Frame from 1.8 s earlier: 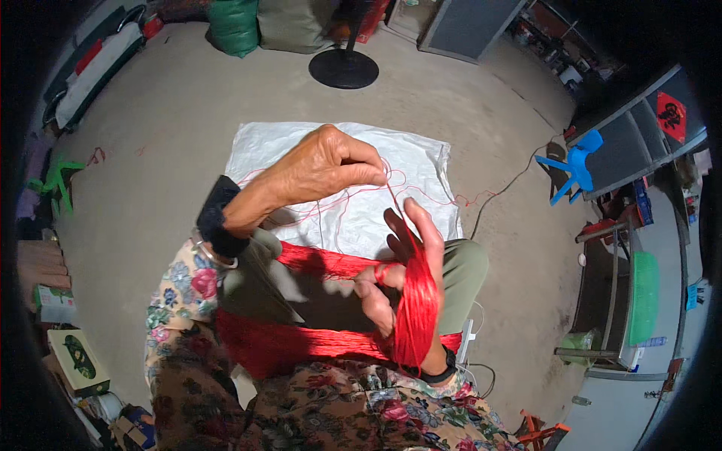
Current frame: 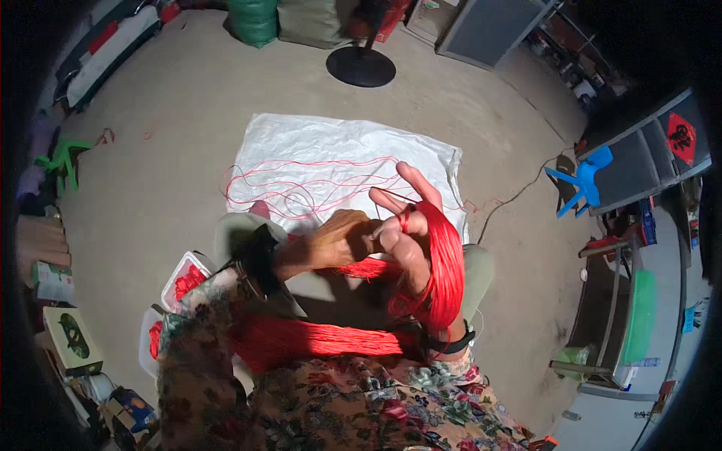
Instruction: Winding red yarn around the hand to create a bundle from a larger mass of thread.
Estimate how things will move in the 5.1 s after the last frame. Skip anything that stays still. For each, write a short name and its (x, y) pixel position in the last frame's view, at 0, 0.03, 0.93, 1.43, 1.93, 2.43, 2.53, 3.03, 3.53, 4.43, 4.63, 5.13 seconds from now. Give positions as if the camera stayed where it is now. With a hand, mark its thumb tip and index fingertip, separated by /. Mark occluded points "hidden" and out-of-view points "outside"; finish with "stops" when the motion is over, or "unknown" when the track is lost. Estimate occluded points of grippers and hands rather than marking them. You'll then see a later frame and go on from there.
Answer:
red yarn bundle: (443, 265) (443, 263) (385, 220) (399, 308) (457, 302) (398, 218) (397, 294) (451, 235) (442, 318) (478, 275) (418, 216) (465, 306)
left hand: (363, 233)/(363, 231) (359, 240)/(358, 238) (367, 288)/(363, 287) (356, 268)/(360, 261) (364, 228)/(365, 239) (401, 293)/(392, 289) (359, 275)/(356, 270) (399, 317)/(394, 316) (376, 189)/(371, 193) (388, 256)/(389, 259) (398, 328)/(395, 326) (368, 206)/(374, 195)
right hand: (387, 247)/(386, 252) (391, 233)/(389, 242) (352, 171)/(372, 138) (361, 277)/(367, 228) (439, 256)/(420, 260) (395, 183)/(385, 161) (344, 268)/(364, 194) (396, 193)/(394, 191) (379, 293)/(382, 285) (454, 250)/(427, 262) (392, 163)/(398, 161) (407, 313)/(396, 309)

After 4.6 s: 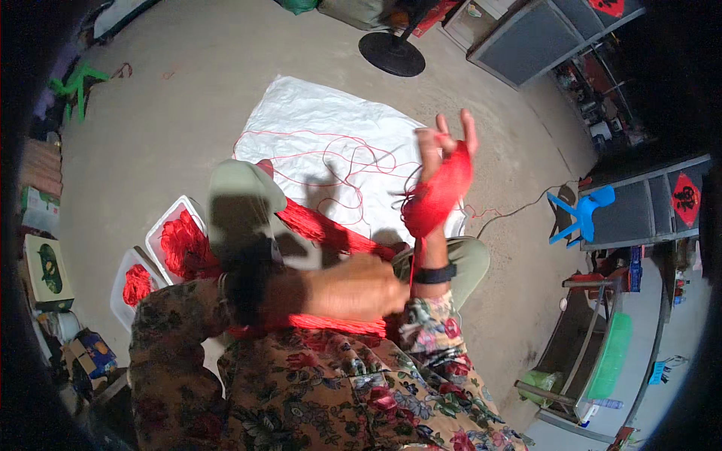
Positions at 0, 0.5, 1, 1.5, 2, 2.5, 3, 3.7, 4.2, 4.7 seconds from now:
red yarn bundle: (440, 192) (475, 285) (379, 269) (444, 289) (405, 205) (433, 297) (415, 221) (447, 285) (438, 205) (358, 249)
left hand: (394, 304)/(390, 300) (391, 172)/(398, 165) (372, 223)/(362, 210) (355, 179)/(360, 182) (387, 314)/(374, 307) (395, 158)/(392, 165) (376, 300)/(367, 296) (398, 197)/(394, 201) (381, 275)/(379, 272) (308, 266)/(298, 260)
right hand: (427, 136)/(432, 136) (429, 268)/(412, 268) (353, 222)/(370, 183) (374, 264)/(369, 260) (379, 158)/(405, 121) (360, 283)/(364, 273) (375, 176)/(380, 168) (391, 270)/(386, 260) (420, 135)/(399, 129) (317, 206)/(341, 151)

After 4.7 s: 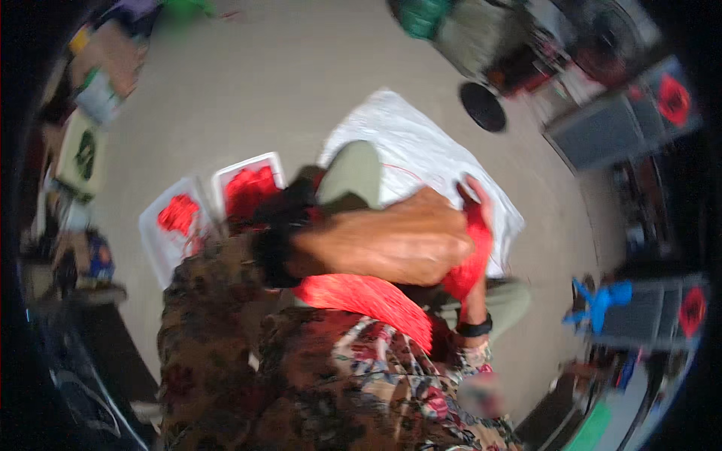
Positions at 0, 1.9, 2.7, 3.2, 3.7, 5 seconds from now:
red yarn bundle: (472, 257) (515, 289) (511, 304) (498, 372) (510, 299) (480, 345)
left hand: (437, 257)/(429, 250) (472, 345)/(480, 345) (423, 365)/(432, 364) (526, 263)/(520, 259) (444, 364)/(450, 359) (521, 276)/(516, 267)
right hand: (442, 214)/(471, 179) (528, 261)/(546, 235) (515, 270)/(541, 258) (491, 344)/(491, 334) (514, 259)/(551, 253) (462, 308)/(504, 273)

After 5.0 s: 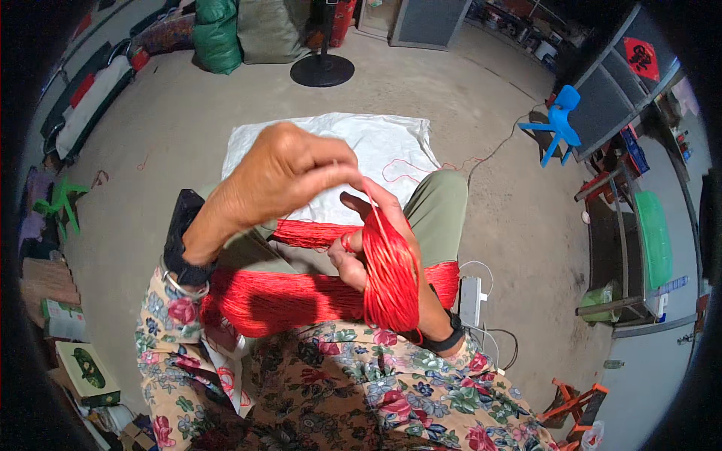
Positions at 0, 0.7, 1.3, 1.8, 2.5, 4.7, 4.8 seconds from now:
red yarn bundle: (390, 273) (435, 271) (420, 230) (380, 258) (386, 168) (421, 177) (422, 177)
left hand: (351, 177)/(344, 174) (334, 168)/(334, 175) (386, 252)/(394, 244) (326, 192)/(327, 184) (372, 256)/(366, 253) (378, 188)/(381, 207) (379, 190)/(382, 208)
right hand: (338, 254)/(355, 188) (371, 244)/(372, 242) (357, 196)/(355, 187) (336, 246)/(361, 164) (373, 140)/(395, 105) (404, 116)/(386, 106) (403, 116)/(387, 106)

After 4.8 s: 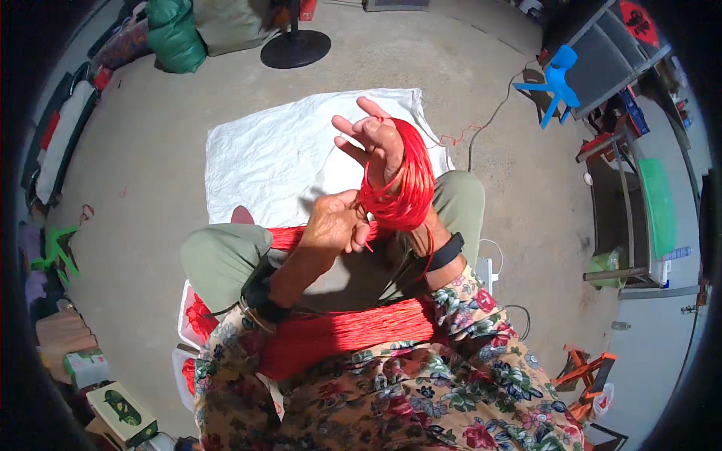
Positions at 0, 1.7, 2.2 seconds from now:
red yarn bundle: (408, 180) (432, 253) (428, 248)
left hand: (365, 198)/(371, 215) (326, 195)/(348, 154) (353, 192)/(370, 224)
right hand: (379, 120)/(361, 106) (427, 229)/(395, 257) (420, 230)/(399, 244)

